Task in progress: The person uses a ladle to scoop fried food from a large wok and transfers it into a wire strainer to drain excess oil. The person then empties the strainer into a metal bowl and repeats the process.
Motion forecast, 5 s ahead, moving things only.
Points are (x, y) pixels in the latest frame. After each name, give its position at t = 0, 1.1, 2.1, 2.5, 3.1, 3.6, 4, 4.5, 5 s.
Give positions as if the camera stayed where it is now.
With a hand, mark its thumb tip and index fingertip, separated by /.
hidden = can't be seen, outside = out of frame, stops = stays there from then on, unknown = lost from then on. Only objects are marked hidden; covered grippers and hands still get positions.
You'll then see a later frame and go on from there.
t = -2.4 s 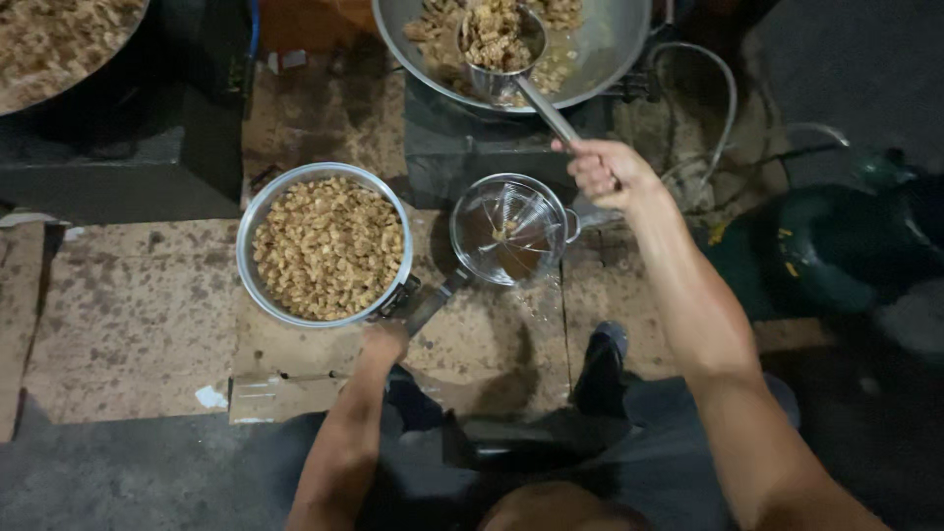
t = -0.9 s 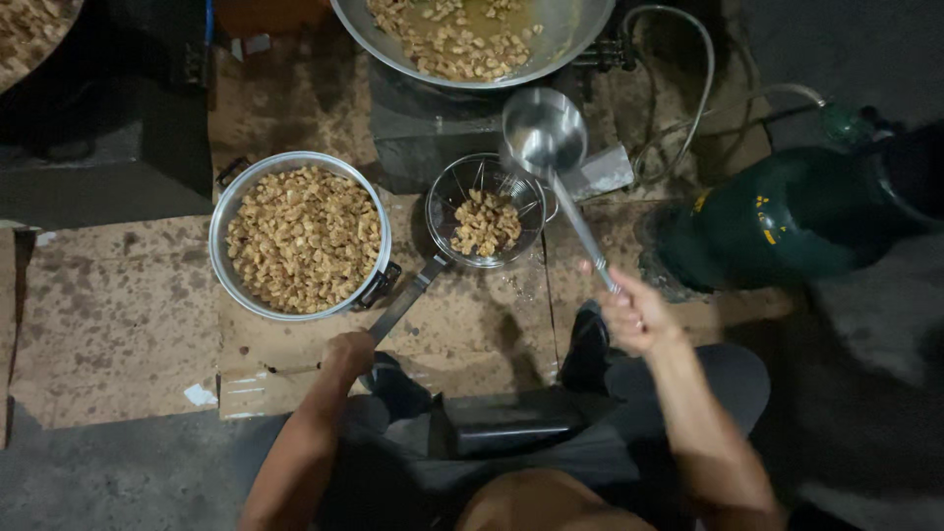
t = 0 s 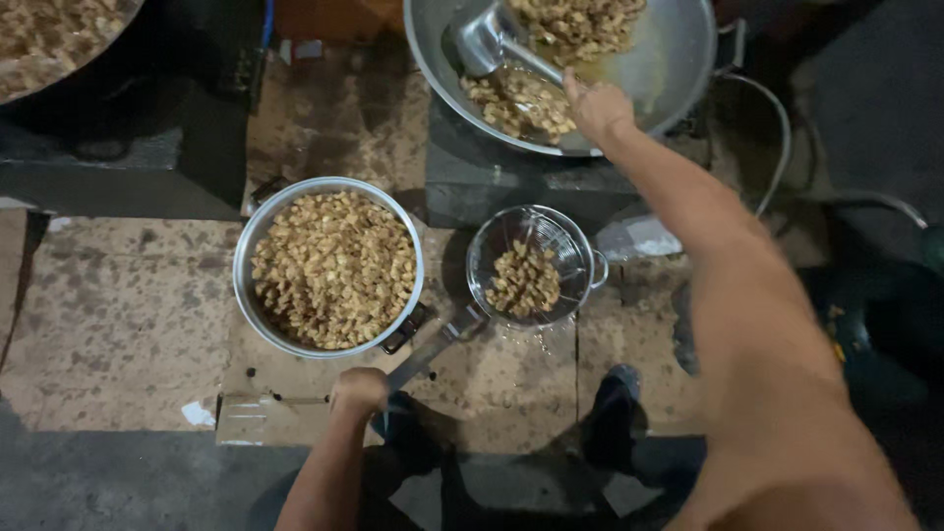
long-handled steel ladle: (504, 47) (537, 94) (571, 140) (621, 272) (599, 273) (630, 308) (595, 99) (499, 23) (662, 42)
left hand: (373, 402)/(371, 398) (375, 414)/(377, 400) (384, 393)/(383, 385) (387, 382)/(388, 375) (384, 396)/(382, 388) (387, 390)/(385, 381) (398, 383)/(393, 385) (376, 414)/(376, 403) (375, 412)/(374, 399)
right hand: (582, 100)/(569, 66) (544, 156)/(553, 167) (637, 225)/(615, 231) (669, 373)/(651, 366) (641, 381)/(646, 360) (671, 405)/(645, 399) (641, 224)/(641, 235) (584, 77)/(575, 49) (663, 120)/(678, 111)

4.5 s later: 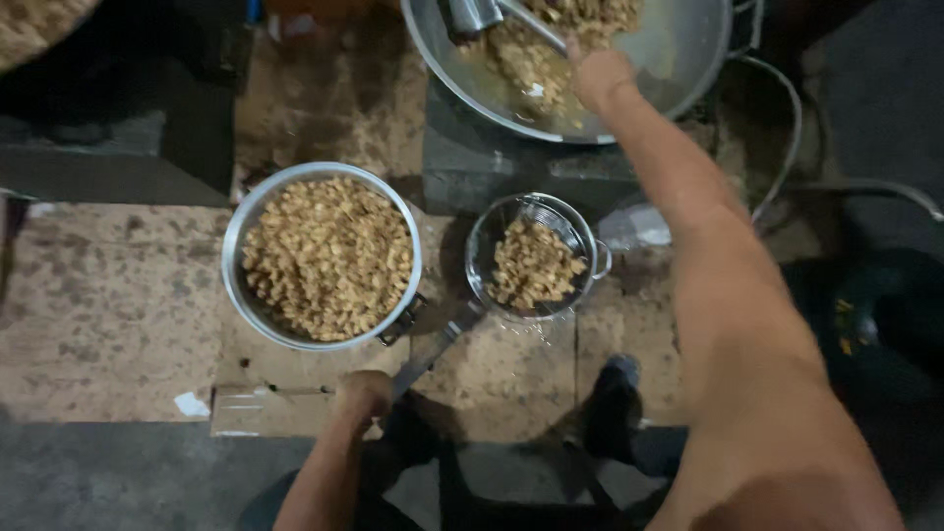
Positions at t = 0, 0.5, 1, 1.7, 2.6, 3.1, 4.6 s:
long-handled steel ladle: (499, 12) (670, 34) (565, 65) (507, 56) (622, 271) (618, 244) (593, 259)
wire strainer with dark handle: (531, 258) (525, 259) (534, 255) (539, 254) (544, 261) (547, 257) (539, 288)
left hand: (377, 419)/(377, 408) (376, 417)/(375, 404) (385, 412)/(383, 399) (385, 404)/(383, 386) (386, 380)/(387, 372) (389, 380)/(390, 369) (464, 302)/(443, 296)
right hand: (587, 69)/(577, 40) (670, 115)/(684, 105) (567, 146)/(574, 153) (538, 112)/(538, 124) (659, 361)/(651, 354) (646, 346)/(651, 327) (581, 334)/(581, 340)

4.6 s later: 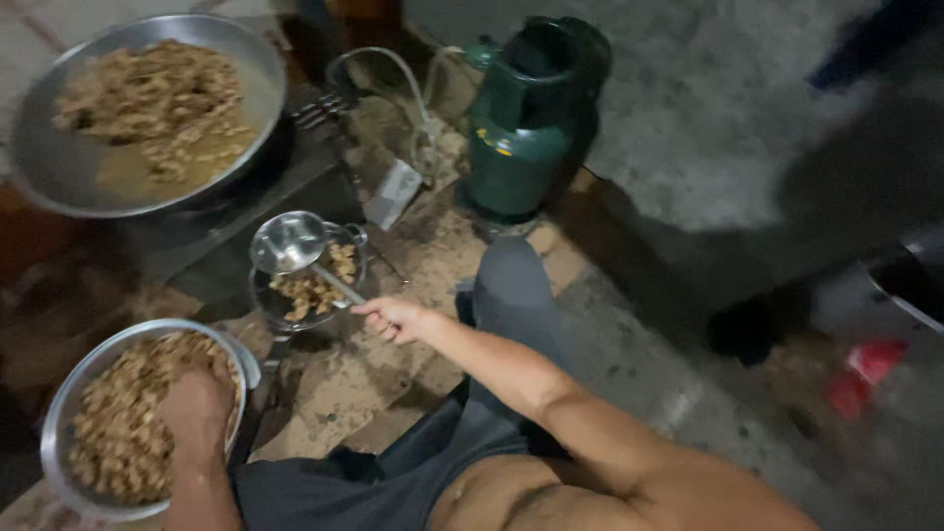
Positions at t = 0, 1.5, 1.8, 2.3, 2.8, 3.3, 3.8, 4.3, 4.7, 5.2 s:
long-handled steel ladle: (307, 258) (288, 280) (277, 275) (302, 276) (309, 278) (350, 293) (354, 291) (370, 282) (370, 275) (379, 262)
green and dark blue pot holder cloth: (543, 52) (543, 52) (523, 89) (433, 129) (27, 315) (75, 274) (127, 281) (142, 278) (138, 275) (119, 270)
large metal wok with oil: (150, 115) (150, 115) (150, 115) (150, 115) (150, 115) (150, 115) (152, 168) (131, 159) (149, 162) (132, 164)
left hand: (222, 358)/(211, 369) (505, 118)/(494, 110) (520, 110)/(496, 67) (426, 131)/(440, 131) (21, 309)/(32, 306) (49, 270)/(85, 257) (159, 278)/(163, 283) (181, 269)/(165, 288) (172, 270)/(154, 285) (170, 270)/(125, 286)
right hand: (356, 309)/(359, 313) (377, 295)/(386, 303) (386, 294)/(390, 300) (369, 321)/(367, 323) (385, 323)/(398, 326) (425, 334)/(420, 332) (432, 329)/(427, 328) (445, 324)/(449, 321) (447, 322)/(446, 319) (461, 314)/(452, 310)

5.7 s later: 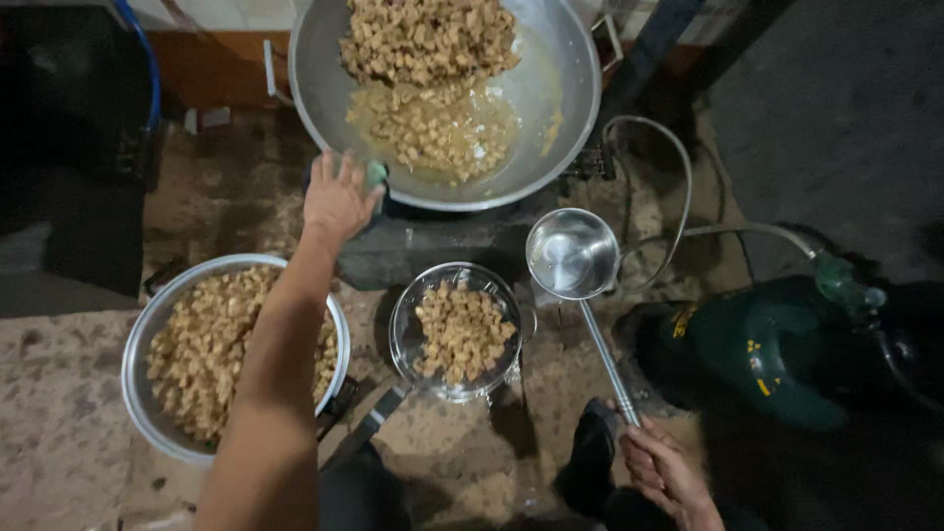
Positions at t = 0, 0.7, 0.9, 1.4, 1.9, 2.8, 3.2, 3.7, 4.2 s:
long-handled steel ladle: (583, 295) (514, 98) (483, 127) (447, 159) (503, 242) (500, 311) (532, 280) (507, 81) (382, 116)
large metal wok with oil: (445, 86) (410, 78) (403, 91) (410, 124) (416, 137) (416, 130) (417, 103) (412, 82) (413, 89)
left hand: (381, 192)/(364, 160) (391, 212)/(374, 177) (388, 215)/(376, 182) (394, 214)/(377, 177) (394, 214)/(378, 177) (392, 213)/(378, 177) (386, 203)/(381, 171) (391, 206)/(384, 175) (393, 208)/(389, 175)
right hand: (635, 433)/(617, 409) (545, 175)/(555, 165) (511, 205)/(519, 212) (498, 203)/(484, 216) (587, 355)/(560, 349) (540, 440)/(553, 405) (612, 412)/(580, 401) (515, 152)/(523, 152) (413, 180)/(417, 196)

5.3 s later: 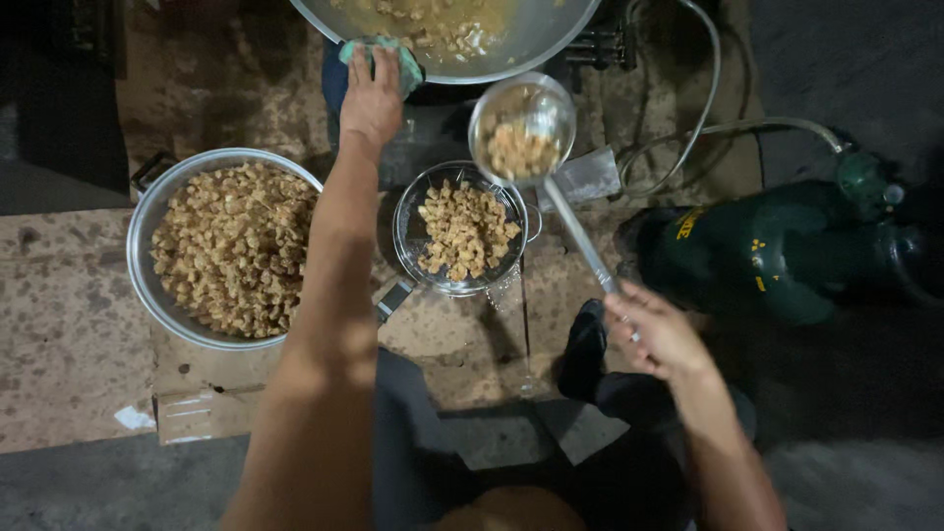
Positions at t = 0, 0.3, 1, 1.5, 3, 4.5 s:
long-handled steel ladle: (541, 173) (518, 219) (528, 211) outside (514, 73) (547, 34)
large metal wok with oil: (445, 22) (441, 16) outside outside (440, 4) outside
right hand: (609, 295)/(609, 304) (566, 324)/(560, 299) (576, 325)/(569, 318) (552, 80)/(554, 96) (609, 204)/(576, 196) (607, 171)/(595, 171)

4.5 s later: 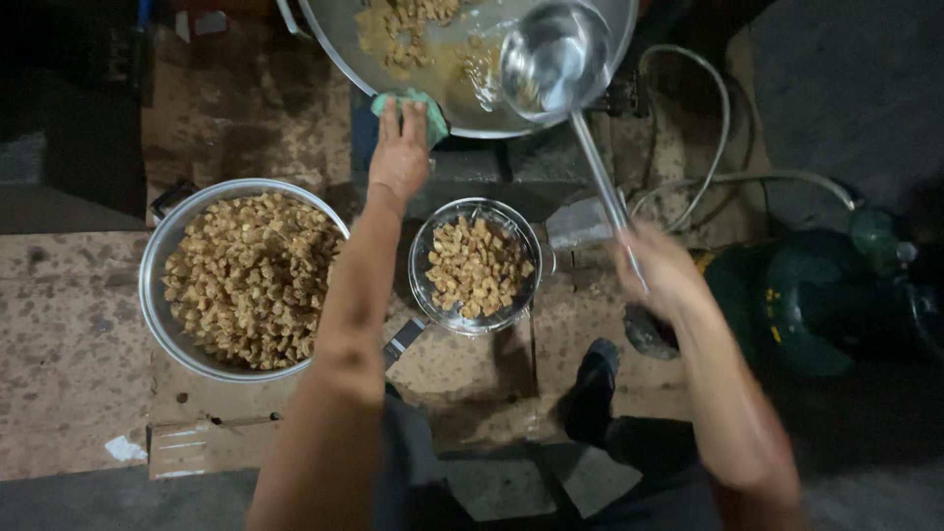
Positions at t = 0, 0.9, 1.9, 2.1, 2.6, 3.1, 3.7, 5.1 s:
long-handled steel ladle: (572, 106) (402, 33) (564, 195) (552, 254) (542, 254) (571, 121) (512, 63) (531, 281)
large metal wok with oil: (468, 41) (475, 20) (472, 63) (469, 74) (468, 63) (472, 42) (476, 50) (474, 89)
right hand: (625, 234)/(613, 232) (435, 104)/(443, 123) (620, 323)/(617, 319) (592, 374)/(589, 356) (576, 379)/(590, 344) (643, 241)/(614, 233) (524, 144)/(530, 162) (569, 396)/(578, 363)

